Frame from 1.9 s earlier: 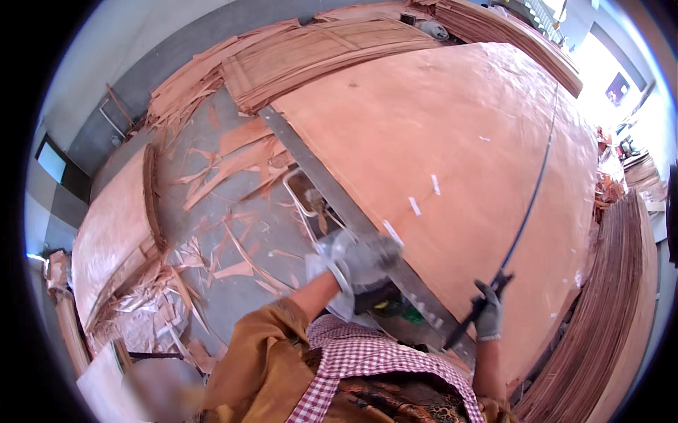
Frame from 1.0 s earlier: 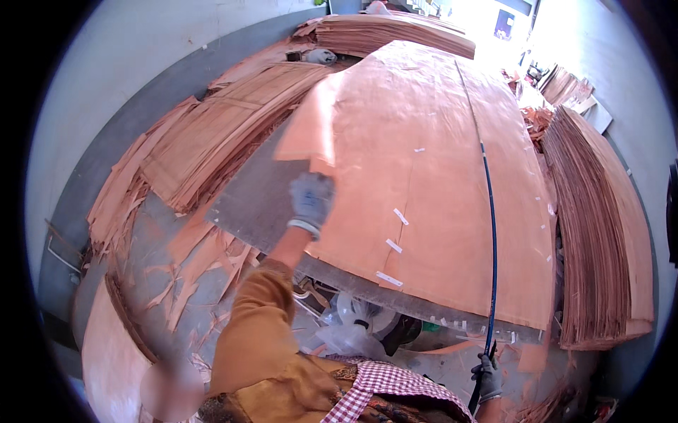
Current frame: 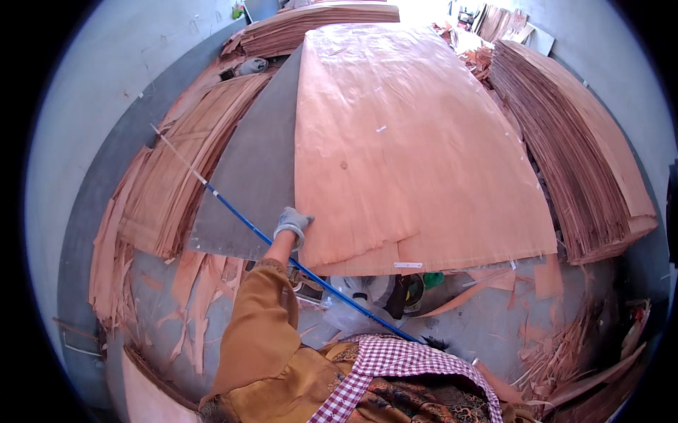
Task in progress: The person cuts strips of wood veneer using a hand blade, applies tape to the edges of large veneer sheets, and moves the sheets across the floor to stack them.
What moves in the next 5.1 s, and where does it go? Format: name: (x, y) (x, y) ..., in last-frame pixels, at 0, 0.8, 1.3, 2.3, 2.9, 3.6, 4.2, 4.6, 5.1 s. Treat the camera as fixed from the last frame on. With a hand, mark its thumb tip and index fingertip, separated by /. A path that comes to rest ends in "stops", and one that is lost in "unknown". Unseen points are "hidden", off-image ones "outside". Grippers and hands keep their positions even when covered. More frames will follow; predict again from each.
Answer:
long blue rod with black handle: (302, 269) (498, 301) (577, 330) (654, 261) (658, 236) (652, 229) stops
black utility knife: (436, 344) (508, 303) (579, 287) (661, 237) (661, 213) (652, 210) stops
large veneer sheet with white tape strips: (397, 148) (424, 166) (469, 153) (596, 160) (603, 156) (596, 157) (591, 170) (580, 171) (590, 167)
left hand: (306, 216)/(293, 211) (390, 256)/(391, 250) (499, 274)/(504, 271) (581, 230)/(582, 229) (612, 201)/(612, 202) (632, 207)/(630, 205) (618, 206)/(615, 205) (614, 191)/(612, 187) (597, 178)/(595, 178)
right hand: (431, 353)/(426, 344) (509, 311)/(512, 289) (579, 296)/(567, 285) (657, 237)/(656, 234) (660, 214)/(659, 213) (651, 212)/(650, 210) stops

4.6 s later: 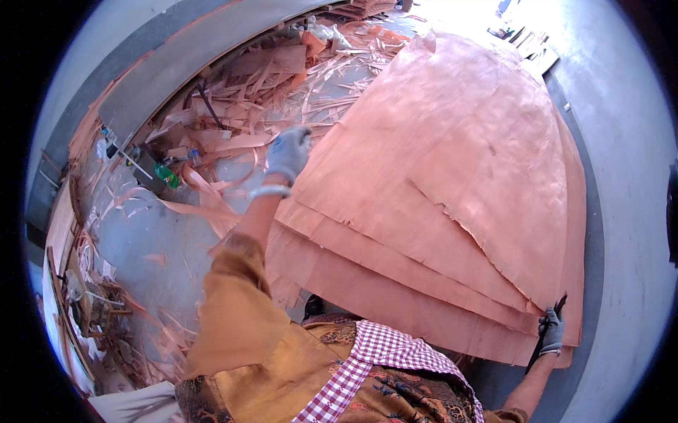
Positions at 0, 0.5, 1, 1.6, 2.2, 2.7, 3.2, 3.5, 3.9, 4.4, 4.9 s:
long blue rod with black handle: (535, 354) (536, 357) (534, 353) (510, 355) (512, 354) (518, 351) (516, 359) (515, 359) (528, 330) (534, 313) (556, 340)
black utility knife: (559, 307) (561, 308) (558, 307) (541, 312) (540, 316) (548, 303) (547, 310) (546, 309) (533, 332) (539, 319) (556, 351)
large veneer sheet with white tape strips: (445, 169) (459, 153) (461, 155) (484, 161) (480, 160) (459, 190) (469, 205) (470, 209) (510, 206) (523, 210) (536, 240)
left hand: (307, 140)/(308, 131) (343, 131)/(344, 131) (328, 145)/(314, 138) (308, 174)/(294, 173) (289, 190)/(286, 187) (284, 175)/(283, 178) (270, 174)/(269, 178) (266, 176)/(266, 178) (298, 184)/(286, 168) (388, 264)/(416, 251) (380, 262)/(406, 250)
right hand: (552, 307)/(552, 307) (553, 308)/(554, 308) (550, 307)/(551, 305) (534, 309)/(531, 312) (534, 315)/(532, 319) (539, 304)/(537, 305) (537, 311)/(537, 311) (537, 311)/(536, 310) (523, 330)/(522, 331) (526, 322)/(521, 327) (549, 350)/(548, 354)

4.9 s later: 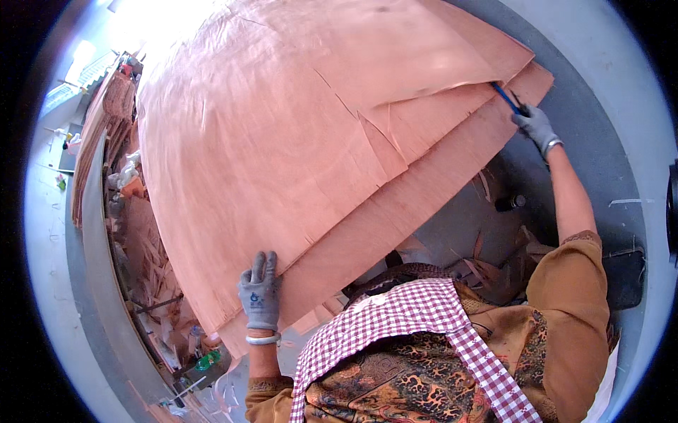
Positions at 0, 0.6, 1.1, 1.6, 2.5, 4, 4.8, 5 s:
long blue rod with black handle: (506, 98) (440, 61) (436, 62) (398, 26) (203, 327) (189, 401) (188, 413) (173, 422)
black utility knife: (521, 107) (503, 125) (488, 117) (414, 185) (240, 331) outside (199, 416) outside
large veneer sheet with white tape strips: (307, 111) (324, 109) stops
left hand: (276, 280)/(272, 256) (378, 156)/(386, 143) (414, 255)/(419, 231) (383, 194)/(387, 167) (254, 388)/(257, 376) outside outside outside
right hand: (513, 115)/(518, 117) (497, 137)/(492, 136) (486, 123)/(487, 132) (465, 114)/(474, 116) (236, 333)/(243, 336) outside (203, 421)/(207, 420) outside

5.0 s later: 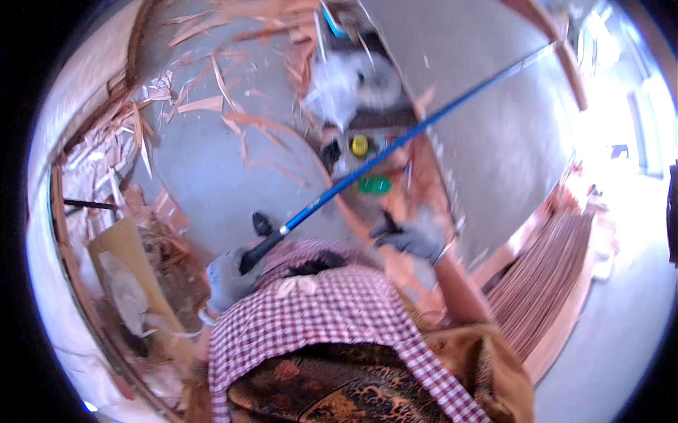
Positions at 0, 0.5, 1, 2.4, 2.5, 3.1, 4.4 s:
long blue rod with black handle: (408, 135) outside outside outside outside outside outside
black utility knife: (391, 223) hidden hidden outside outside outside outside
left hand: (262, 263)/(250, 253) (199, 118)/(195, 117) (162, 37)/(159, 39) outside outside outside unknown
right hand: (391, 242)/(381, 231) (391, 209)/(386, 212) (335, 81)/(334, 88) outside outside outside outside

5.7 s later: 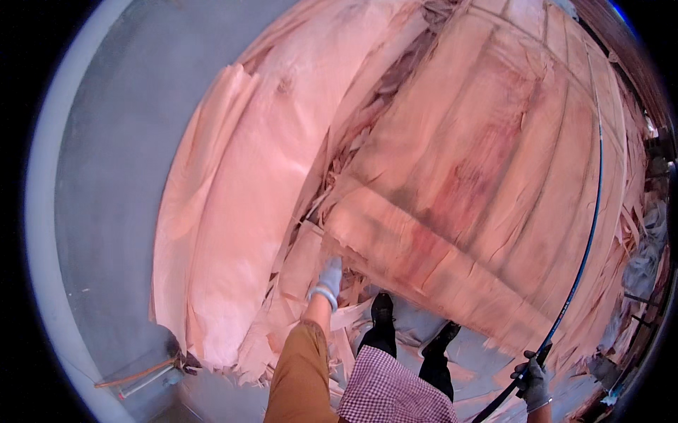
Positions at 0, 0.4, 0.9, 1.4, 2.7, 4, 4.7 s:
long blue rod with black handle: (589, 243) (585, 235) (590, 233) (577, 266) (525, 359) (531, 349) (506, 390)
black utility knife: (541, 357) (531, 359) (527, 364) (524, 366) (514, 380) (525, 369) (522, 368)
cracked veneer sheet with reddish stain: (487, 159) (493, 166) (521, 165) (554, 194) (631, 224) (581, 242) (562, 237)
left hand: (338, 271)/(339, 260) (347, 230)/(344, 228) (388, 231)/(380, 235) (488, 292)/(489, 287) (596, 355)/(598, 350) (514, 311)/(506, 302) (493, 309)/(485, 301)
right hand: (536, 357)/(529, 354) (524, 360)/(518, 356) (521, 364)/(519, 357) (521, 367)/(517, 356) (511, 379)/(511, 376) (522, 369)/(524, 359) (521, 366)/(521, 357)

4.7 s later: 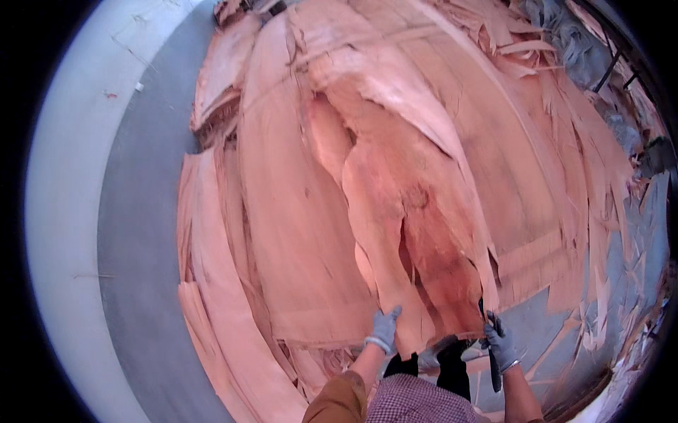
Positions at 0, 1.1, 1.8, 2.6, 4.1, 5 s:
long blue rod with black handle: (492, 360) (517, 339) (510, 333) (528, 339) outside hidden
black utility knife: (496, 326) (524, 353) (515, 348) (534, 363) hidden hidden
cracked veneer sheet with reddish stain: (408, 190) (431, 170) (432, 166) (443, 196) (605, 164) (637, 94)
left hand: (400, 308)/(395, 305) (408, 328)/(403, 313) (419, 332)/(411, 309) (378, 340)/(376, 314) (650, 263)/(643, 248) (670, 200)/(667, 197)
right hand: (487, 327)/(488, 315) (511, 363)/(518, 341) (503, 357)/(512, 337) (521, 375)/(530, 352) (580, 398)/(583, 380) (664, 281)/(659, 273)

